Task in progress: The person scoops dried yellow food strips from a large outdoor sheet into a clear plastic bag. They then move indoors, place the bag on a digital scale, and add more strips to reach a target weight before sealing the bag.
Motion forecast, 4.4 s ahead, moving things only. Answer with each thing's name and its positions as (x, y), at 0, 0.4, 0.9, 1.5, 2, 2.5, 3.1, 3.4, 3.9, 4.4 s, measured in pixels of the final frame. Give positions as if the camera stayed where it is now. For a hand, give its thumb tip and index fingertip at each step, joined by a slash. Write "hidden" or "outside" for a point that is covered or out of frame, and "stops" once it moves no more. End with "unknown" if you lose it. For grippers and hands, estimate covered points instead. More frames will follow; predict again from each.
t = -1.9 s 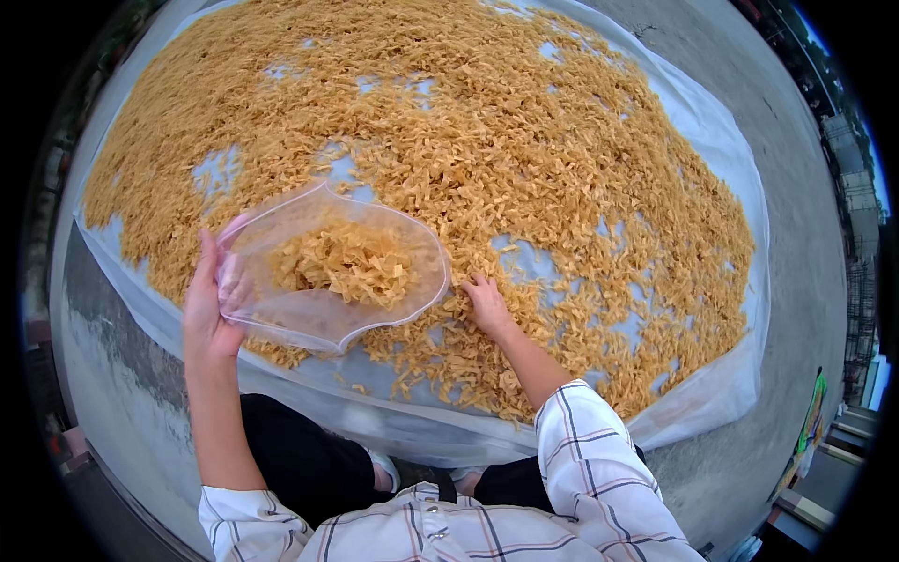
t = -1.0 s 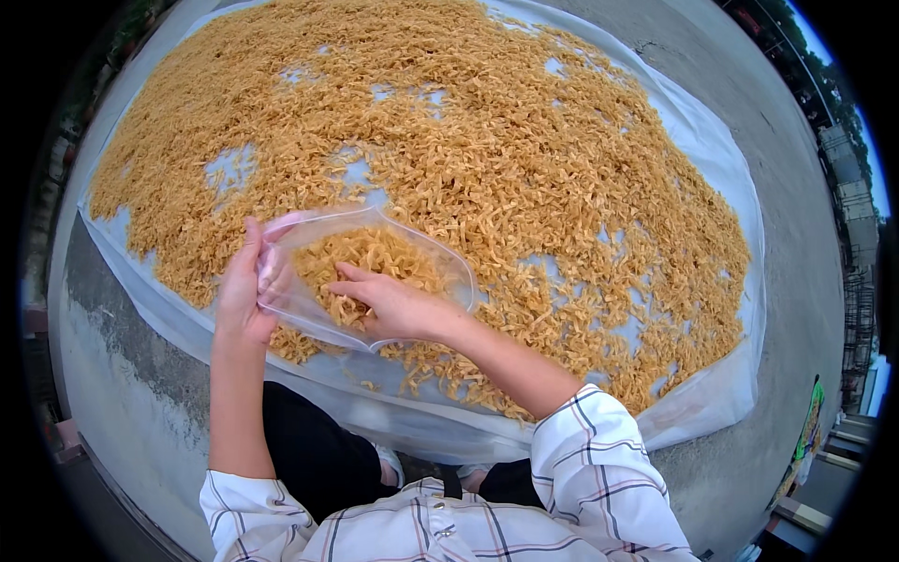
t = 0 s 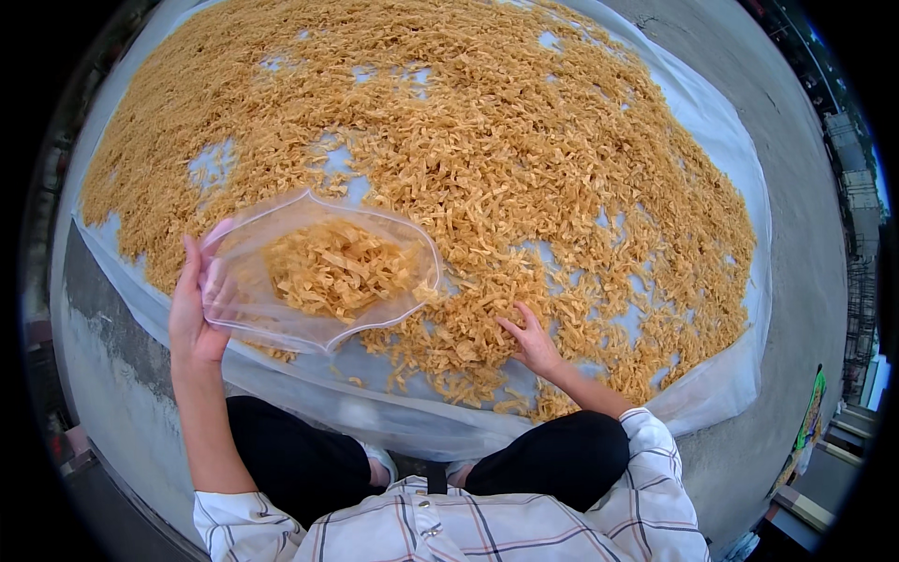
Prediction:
clear plastic zip bag: (323, 271) (305, 308) (298, 324) (334, 288) (303, 282) (318, 289) (315, 296) (323, 290) (331, 279) (325, 284)
handful of dried yellow strips: hidden hidden hidden (443, 241) (355, 335) (302, 286) hidden hidden hidden hidden
handful of dried yellow strips: hidden hidden hidden hidden hidden hidden hidden hidden (468, 264) (485, 251)
left hand: (188, 239)/(225, 222) (167, 292)/(204, 276) (160, 322)/(194, 303) (199, 265)/(239, 254) (223, 249)/(268, 253) (193, 256)/(236, 243) (176, 293)/(211, 278) (181, 281)/(216, 267) (193, 264)/(234, 254) (207, 257)/(255, 250)
right hand: (514, 357)/(501, 317) (455, 233)/(442, 168) (437, 267)/(421, 217) (455, 256)/(459, 228) (373, 350)/(336, 316) (329, 301)/(292, 276) (549, 206)/(593, 182) (517, 239)/(508, 217) (483, 295)/(472, 261) (479, 279)/(477, 228)

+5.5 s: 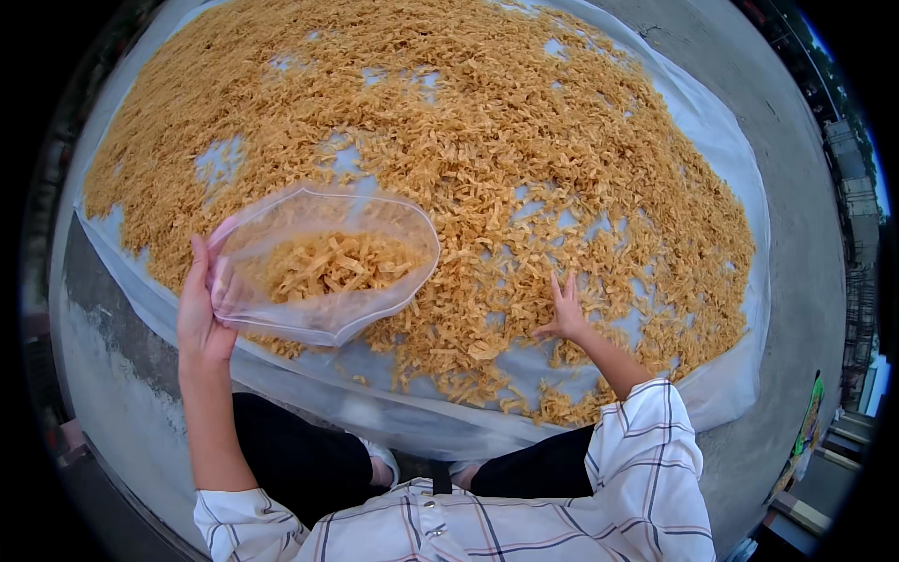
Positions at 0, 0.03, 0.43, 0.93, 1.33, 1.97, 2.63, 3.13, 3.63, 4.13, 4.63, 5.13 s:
clear plastic zip bag: (326, 266) (325, 265) (319, 268) (319, 268) (323, 264) (319, 279) (322, 268) (302, 269) (291, 278) (309, 264) (317, 265) (318, 272)
handful of dried yellow strips: hidden hidden hidden hidden (447, 266) (316, 283) hidden hidden hidden hidden hidden hidden
handful of dried yellow strips: hidden hidden hidden hidden hidden hidden hidden hidden hidden hidden (440, 288) (474, 216)
left hand: (196, 235)/(235, 219) (194, 235)/(233, 220) (186, 239)/(222, 225) (184, 243)/(217, 229) (192, 234)/(229, 220) (220, 238)/(263, 226) (193, 234)/(230, 217) (166, 241)/(195, 222) (167, 250)/(194, 231) (175, 235)/(208, 215) (183, 232)/(216, 215) (193, 239)/(233, 223)
right hand: (534, 333)/(548, 270) (525, 341)/(531, 277) (463, 318)/(438, 299) (418, 337)/(386, 283) (440, 272)/(440, 246) (342, 294)/(313, 257) (468, 221)/(479, 174) (394, 330)/(383, 296) (411, 276)/(401, 255) (477, 274)/(462, 235) (453, 312)/(441, 280) (465, 253)/(458, 208)

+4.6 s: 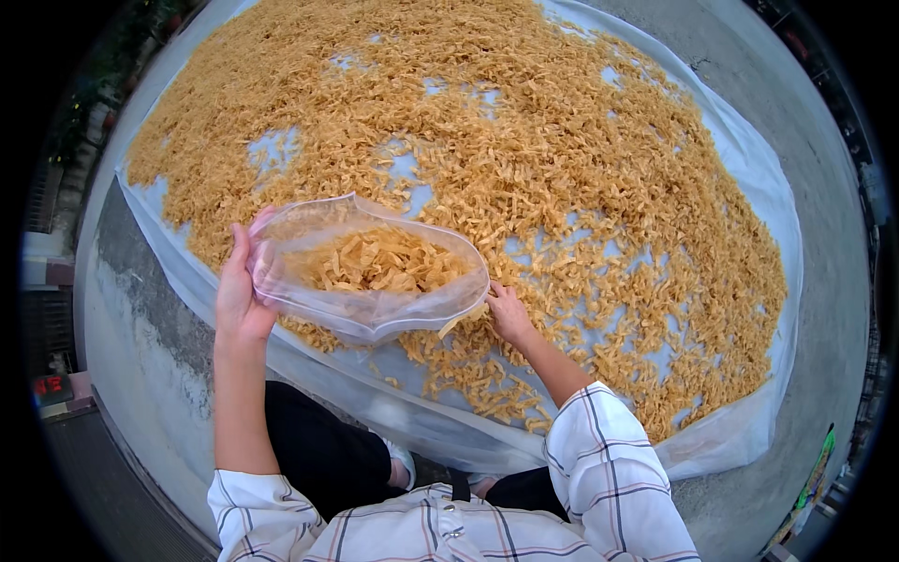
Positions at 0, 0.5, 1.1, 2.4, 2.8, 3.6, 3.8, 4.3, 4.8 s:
clear plastic zip bag: (369, 268) (372, 275) (374, 283) (356, 268) (359, 266) (353, 262) (348, 263) (360, 259) (363, 265)
handful of dried yellow strips: (480, 303) (527, 238) (358, 279) hidden hidden hidden hidden hidden hidden
handful of dried yellow strips: hidden hidden hidden hidden hidden hidden hidden (635, 382) (607, 361)
left hand: (238, 219)/(272, 207) (248, 227)/(290, 217) (264, 238)/(306, 234) (226, 228)/(257, 215) (232, 217)/(261, 204) (229, 214)/(260, 204) (229, 213)/(253, 204) (244, 210)/(268, 198) (244, 211)/(271, 204)
right hand: (490, 328)/(482, 296) (516, 273)/(513, 229) (348, 319)/(327, 269) (455, 323)/(454, 272) (537, 374)/(530, 363) (634, 435)/(651, 463) (628, 433)/(654, 447) (632, 393)/(650, 387) (606, 377)/(624, 359)

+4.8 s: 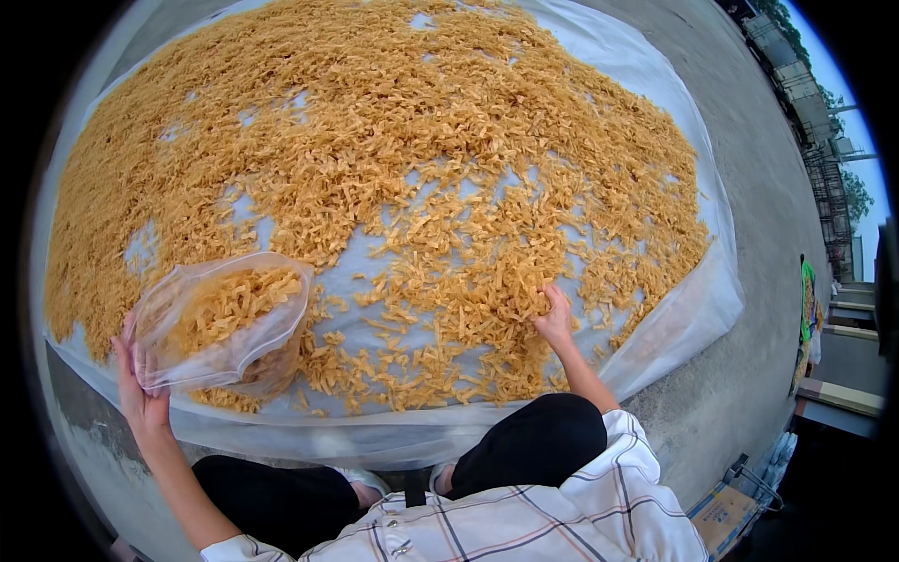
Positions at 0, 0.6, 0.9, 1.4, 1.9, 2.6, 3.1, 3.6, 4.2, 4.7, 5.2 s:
clear plastic zip bag: (225, 323) (230, 316) (228, 323) (214, 323) (230, 316) (287, 296) (241, 421) hidden outside hidden (814, 512)
handful of dried yellow strips: (523, 298) (490, 308) (449, 273) (234, 311) hidden hidden hidden hidden hidden hidden hidden
left hand: (114, 331)/(134, 311) (129, 322)/(158, 300) (140, 320)/(169, 301) (145, 321)/(170, 303) (146, 308)/(173, 293) (200, 317)/(227, 308) (136, 438)/(151, 470) unknown
right hand: (530, 314)/(540, 289) (503, 315)/(504, 291) (447, 295)/(449, 253) (233, 356)/(217, 323) (365, 346)/(311, 311) (565, 534)/(558, 524) (542, 555)/(544, 537) unknown

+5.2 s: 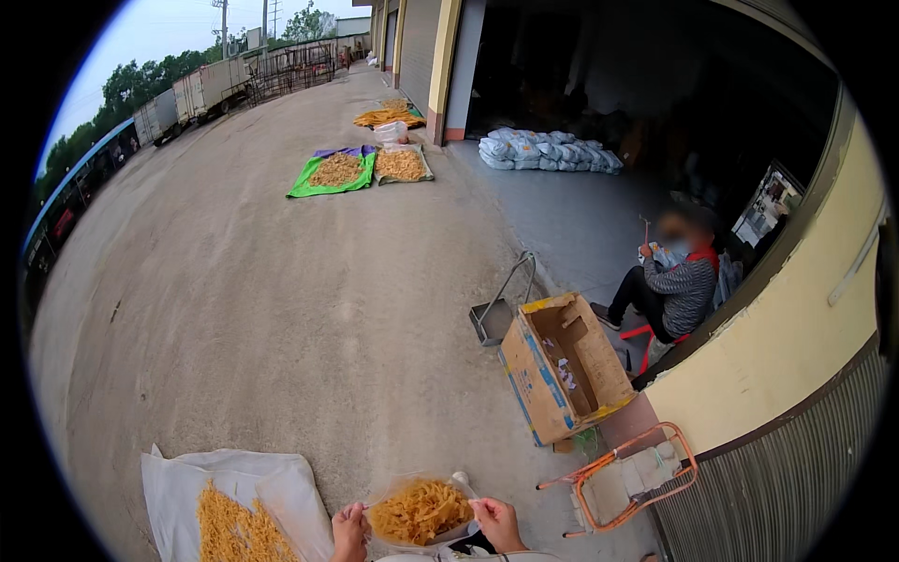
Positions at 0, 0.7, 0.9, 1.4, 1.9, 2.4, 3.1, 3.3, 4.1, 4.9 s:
clear plastic zip bag: (420, 511) (415, 287) (429, 252) (457, 181) (514, 169) (564, 172) (625, 171) (637, 172) (657, 167) (677, 171)
left hand: (360, 504)/(364, 510) (370, 322)/(371, 311) (392, 257)/(393, 255) (428, 175)/(428, 178) (488, 164)/(489, 168) (551, 164)/(551, 167) (610, 166)/(610, 169) (625, 164)/(625, 167) (640, 164)/(641, 166) (666, 164)/(666, 165)
right hand: (471, 502)/(469, 511) (450, 260)/(449, 266) (466, 241)/(464, 247) (485, 187)/(484, 192) (534, 167)/(533, 171) (580, 177)/(579, 181) (639, 174)/(637, 177) (649, 177)/(648, 180) (669, 168)/(668, 170) (686, 176)/(685, 177)

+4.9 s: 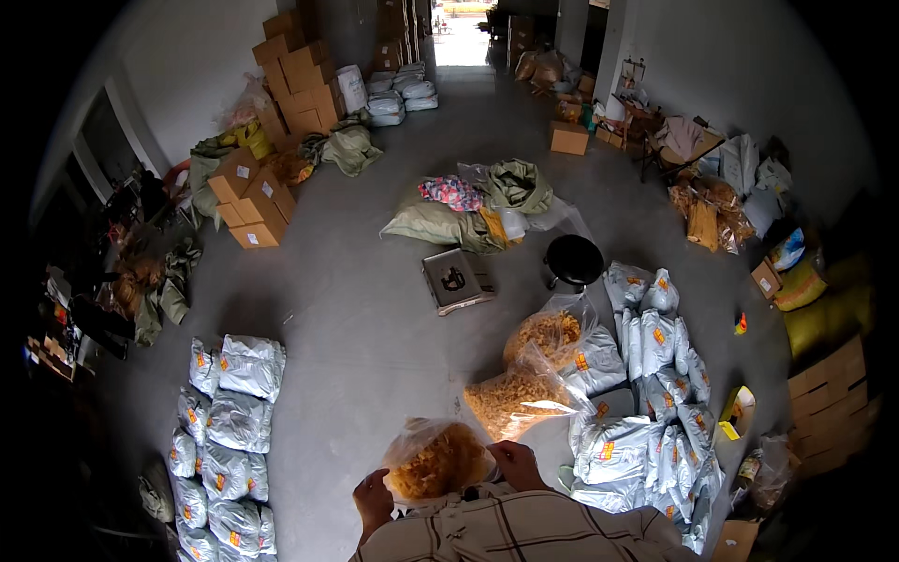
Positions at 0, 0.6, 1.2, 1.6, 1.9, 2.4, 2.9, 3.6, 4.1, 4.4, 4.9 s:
clear plastic zip bag: (437, 459) (468, 264) (469, 215) (487, 194) (502, 199) (516, 232) (531, 253) (519, 264) (543, 257) (545, 260) (545, 266)
left hand: (380, 479)/(385, 472) (420, 275)/(425, 281) (437, 219)/(443, 224) (483, 216)/(487, 217) (507, 221)/(511, 222) (533, 253)/(535, 255) (563, 266)/(560, 265) (552, 280)/(547, 280) (555, 279)/(553, 277) (557, 276)/(553, 274) (561, 284)/(558, 285)
right hand: (491, 450)/(491, 450) (500, 268)/(501, 272) (506, 213)/(506, 216) (503, 175)/(503, 179) (507, 172)/(507, 177) (518, 196)/(517, 200) (532, 217)/(529, 220) (526, 223)/(525, 227) (535, 234)/(535, 236) (538, 248)/(535, 252) (543, 253)/(537, 257)

